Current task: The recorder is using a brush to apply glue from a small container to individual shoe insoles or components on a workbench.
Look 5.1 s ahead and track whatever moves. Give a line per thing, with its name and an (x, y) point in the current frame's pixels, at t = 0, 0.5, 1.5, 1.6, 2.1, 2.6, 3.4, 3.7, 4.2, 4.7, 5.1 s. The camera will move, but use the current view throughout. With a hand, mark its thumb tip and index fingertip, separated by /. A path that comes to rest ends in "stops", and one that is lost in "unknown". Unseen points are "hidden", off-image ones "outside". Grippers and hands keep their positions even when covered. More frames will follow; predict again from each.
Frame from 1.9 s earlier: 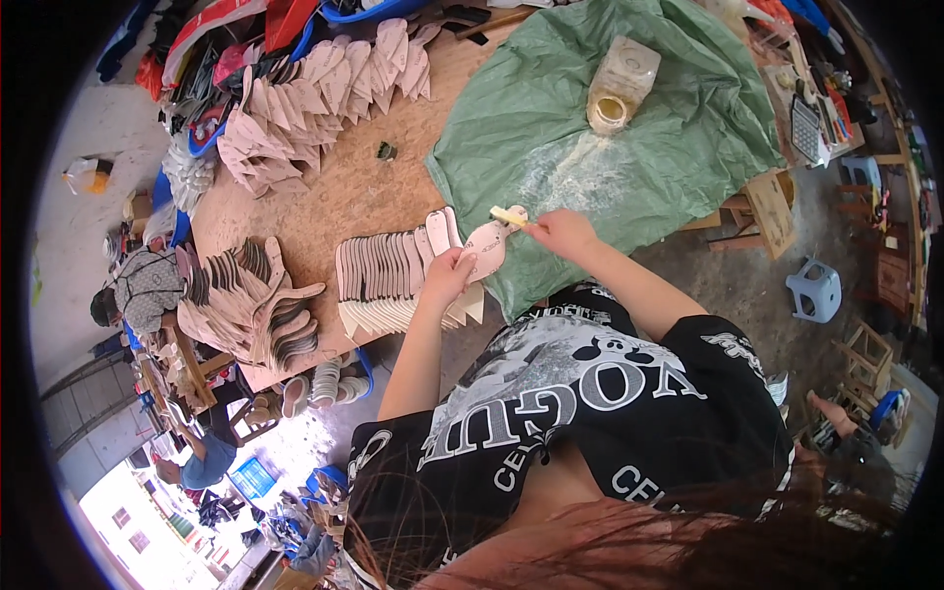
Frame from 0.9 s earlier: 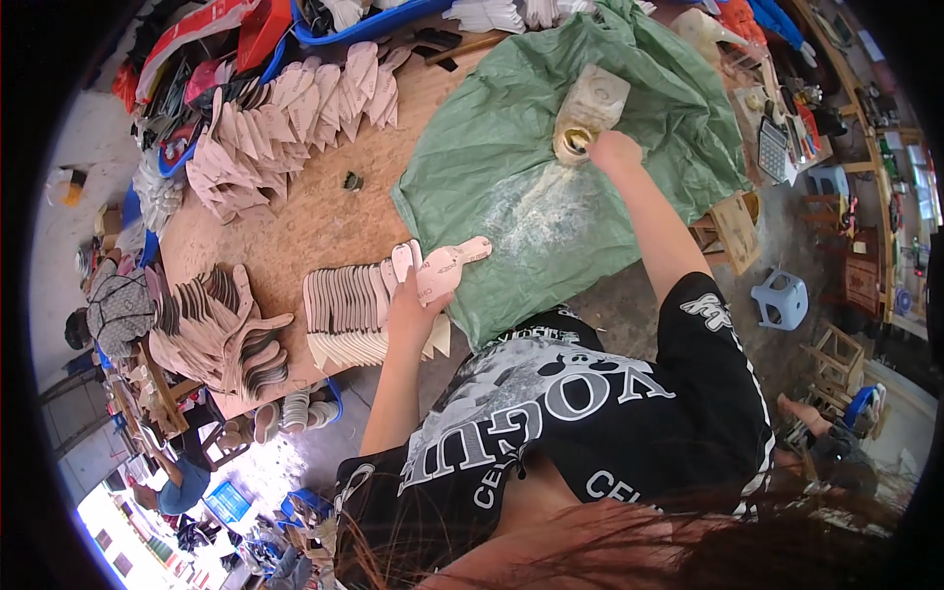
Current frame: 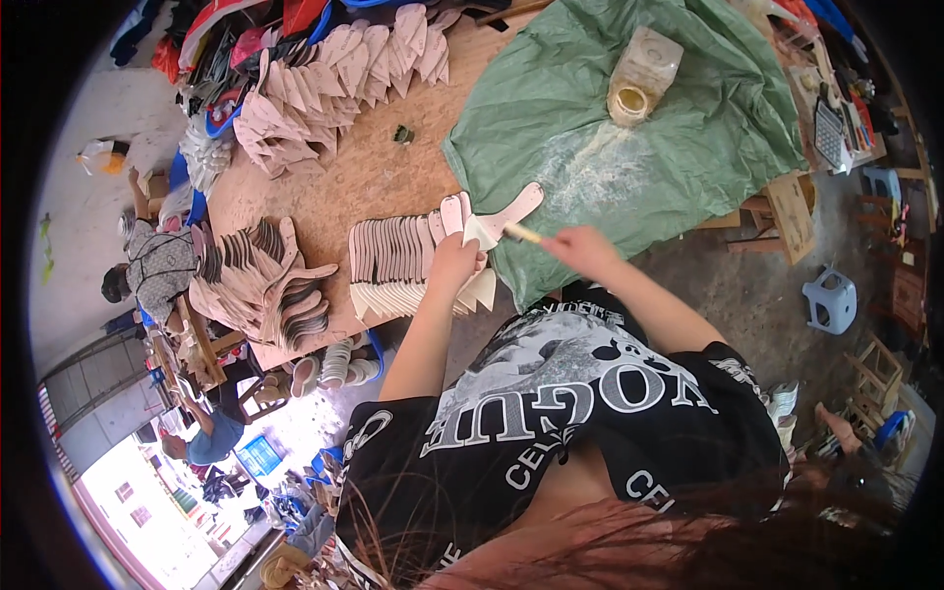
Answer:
wooden-handled glue brush: (527, 235) (524, 241) (496, 231) (489, 234) (485, 225) (513, 199) (564, 126) (536, 103) (515, 70) (549, 49) (595, 98)
pink insole with cream toe: (497, 223) (499, 227) (503, 226) (503, 224) (501, 220) (484, 158) (464, 98) (469, 95) (485, 97) (489, 84) (491, 66)
left hand: (473, 243)/(476, 247) (475, 247)/(482, 251) (478, 249)/(483, 257) (477, 250)/(481, 258) (477, 243)/(473, 247) (452, 214)/(463, 207) (448, 175)/(460, 166) (457, 169)/(471, 162) (478, 159)/(489, 149) (471, 156)/(480, 140) (470, 146)/(481, 128)
right hand: (544, 246)/(563, 255) (541, 251)/(561, 258) (510, 243)/(528, 253) (505, 241)/(518, 260) (505, 237)/(518, 254) (538, 220)/(563, 229) (590, 149)/(609, 160) (565, 120)/(594, 128) (547, 80)/(575, 81) (581, 66)/(600, 73) (627, 100)/(640, 106)

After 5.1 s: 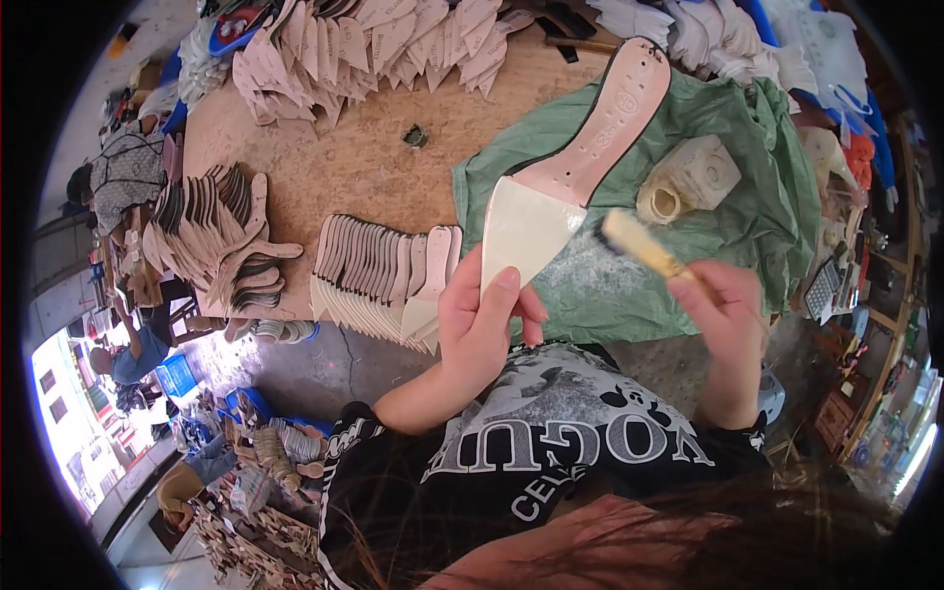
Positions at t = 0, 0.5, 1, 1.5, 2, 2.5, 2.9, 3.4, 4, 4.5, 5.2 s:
wooden-handled glue brush: (649, 251) (638, 196) (643, 218) (662, 213) (671, 200) (672, 200) (673, 210) (511, 309) (544, 266) (485, 306) (673, 205)
pink insole with cream toe: (566, 174) (491, 108) (427, 35) hidden hidden hidden hidden hidden hidden hidden hidden
pink insole with cream toe: hidden hidden hidden hidden (404, 269) (405, 287) (476, 291) (475, 280) (479, 281) (486, 293) (473, 267)
left hand: (504, 271)/(522, 244) (456, 176)/(469, 166) (445, 64)/(429, 41) (469, 344)/(441, 299) (442, 324)/(412, 297) (397, 299)/(405, 301) (456, 299)/(466, 304) (465, 289)/(471, 296) (459, 288)/(464, 291) (465, 318)/(458, 314) (463, 299)/(428, 268)
right hand: (679, 278)/(685, 282) (658, 229)/(667, 242) (658, 250)/(666, 269) (678, 243)/(687, 265) (681, 210)/(697, 218) (676, 211)/(690, 212) (680, 222)/(694, 230) (528, 330)/(545, 334) (552, 281)/(564, 294) (504, 326)/(525, 327) (674, 216)/(684, 222)

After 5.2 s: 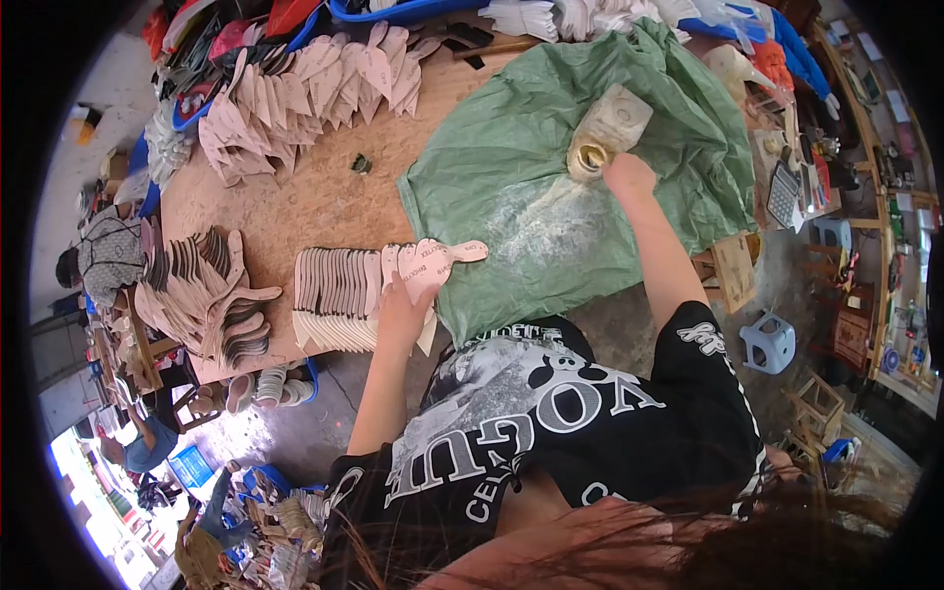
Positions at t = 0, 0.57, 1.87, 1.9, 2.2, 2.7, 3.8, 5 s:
wooden-handled glue brush: (600, 159) (588, 177) (500, 247) (500, 243) (473, 256) (441, 280) (559, 204) (611, 178)
pink insole with cream toe: (432, 264) (434, 262) (444, 274) (445, 273) (444, 277) (450, 273) (354, 76) hidden
left hand: (429, 294)/(393, 276) (419, 284)/(410, 275) (417, 292)/(424, 296) (417, 292)/(424, 296) (418, 292)/(426, 297) (429, 296)/(431, 301) (379, 103)/(351, 93) (445, 278)/(420, 246)
right hand: (604, 168)/(617, 171) (595, 188)/(611, 198) (510, 256)/(530, 265) (510, 252)/(530, 260) (490, 265)/(510, 267) (461, 287)/(474, 302) (577, 224)/(573, 239) (631, 196)/(637, 213)

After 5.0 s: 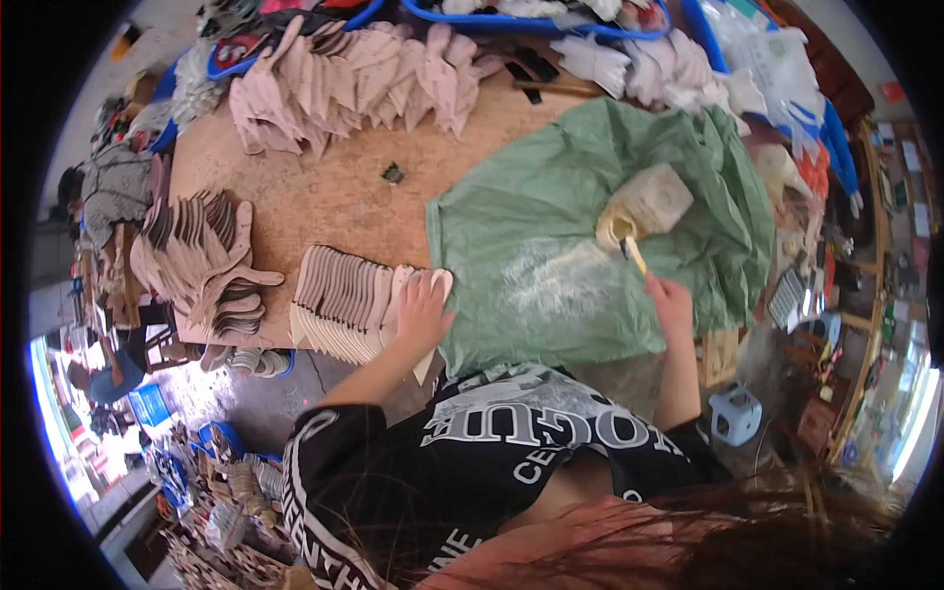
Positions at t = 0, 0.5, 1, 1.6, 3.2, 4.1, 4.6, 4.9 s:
wooden-handled glue brush: (636, 255) (634, 230) (631, 234) (484, 333) (626, 231) (466, 328) (484, 325) (520, 294)
pink insole with cream toe: (420, 295) (414, 304) (435, 319) (453, 317) (446, 306) (465, 310) stops
left hand: (452, 310)/(435, 274) (419, 349)/(404, 332) (416, 335)/(420, 343) (443, 330)/(447, 333) (422, 332)/(409, 301) (435, 317)/(441, 318) (431, 319)/(439, 321) (427, 317)/(433, 320)
right hand: (649, 279)/(650, 294) (635, 232)/(651, 241) (635, 242)/(648, 251) (502, 354)/(518, 360) (628, 238)/(641, 243) (483, 348)/(494, 360) (497, 344)/(511, 357) (527, 308)/(542, 321)

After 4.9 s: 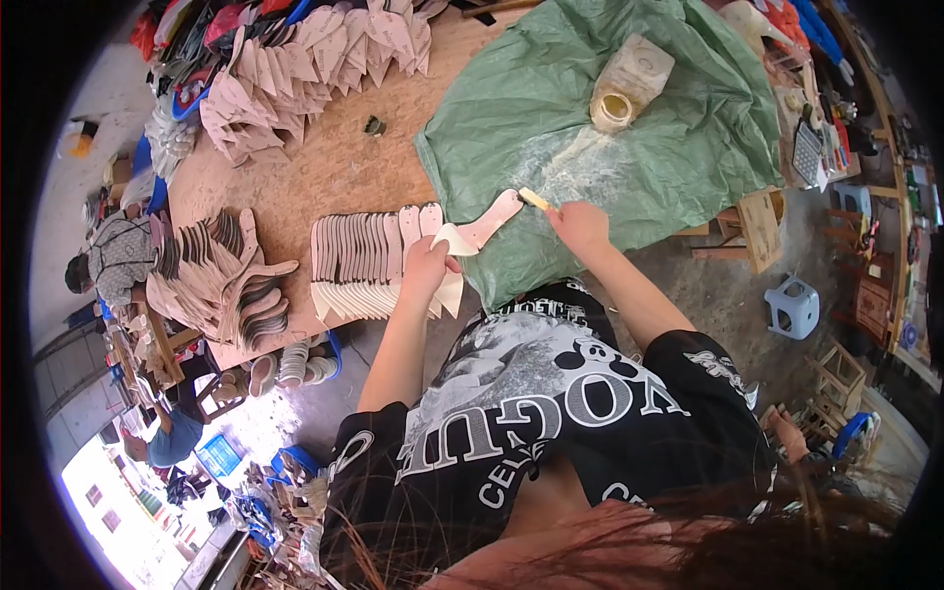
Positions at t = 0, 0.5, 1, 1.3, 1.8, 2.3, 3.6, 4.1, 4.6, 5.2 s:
wooden-handled glue brush: (537, 201) (477, 232) (476, 229) (465, 226) (573, 136) (618, 121) (553, 188) (530, 224) (516, 200) (492, 242)
pink insole with cream toe: (478, 230) (485, 229) (484, 225) (486, 220) (314, 47) hidden hidden hidden hidden hidden
pink insole with cream toe: (431, 223) (431, 223) (431, 223) (431, 223) (431, 223) (431, 223) (483, 234) (480, 233) (481, 244) (483, 253)
left hand: (445, 245)/(454, 248) (456, 246)/(458, 253) (456, 245)/(452, 254) (452, 237)/(449, 248) (321, 78)/(318, 81) (459, 257)/(422, 226) (477, 259)/(479, 246) (464, 255)/(472, 254) (460, 259)/(463, 265) (473, 274)/(469, 278)
right hand: (548, 212)/(568, 224) (493, 247)/(512, 256) (495, 242)/(510, 259) (486, 241)/(501, 252) (590, 156)/(594, 181) (638, 141)/(643, 165) (580, 206)/(597, 216) (549, 239)/(569, 251) (532, 209)/(553, 216) (514, 261)/(535, 263)

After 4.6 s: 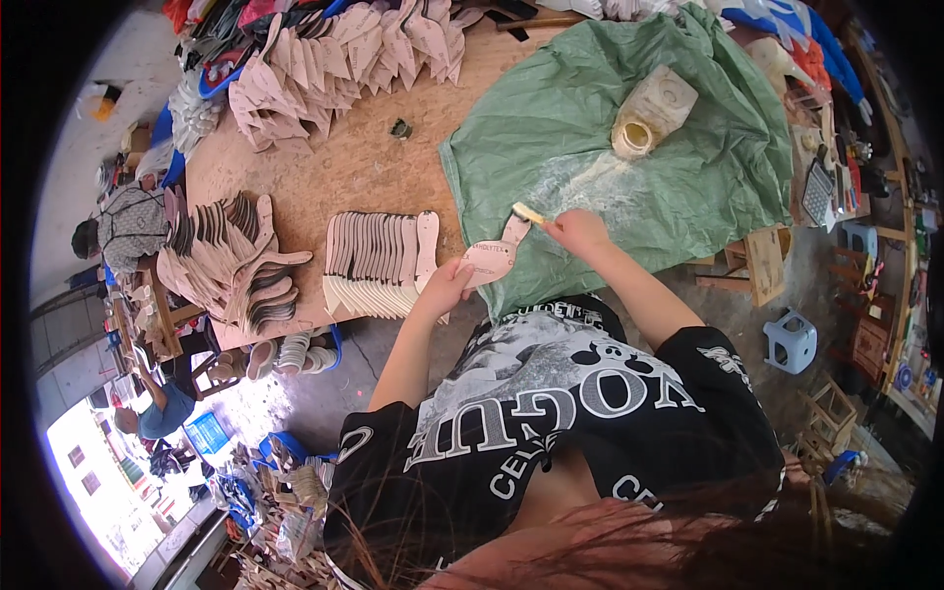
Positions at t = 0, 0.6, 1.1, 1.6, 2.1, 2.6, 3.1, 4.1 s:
wooden-handled glue brush: (531, 215) (505, 255) (640, 152) (638, 145) (546, 229) (516, 247) (543, 234) (493, 243)
pink insole with cream toe: (494, 257) (496, 266) (495, 249) (487, 236) (490, 229) (496, 244) (496, 241) (505, 243)
left hand: (472, 268)/(474, 274) (483, 284)/(479, 288) (468, 264)/(452, 270) (466, 263)/(442, 245) (458, 257)/(449, 264) (467, 264)/(473, 273) (470, 262)/(473, 270) (483, 277)/(477, 284)
right hand: (545, 226)/(565, 234) (524, 275)/(544, 279) (653, 165)/(667, 175) (650, 151)/(661, 156) (557, 249)/(578, 256) (525, 267)/(545, 276) (552, 251)/(567, 265) (506, 257)/(519, 272)

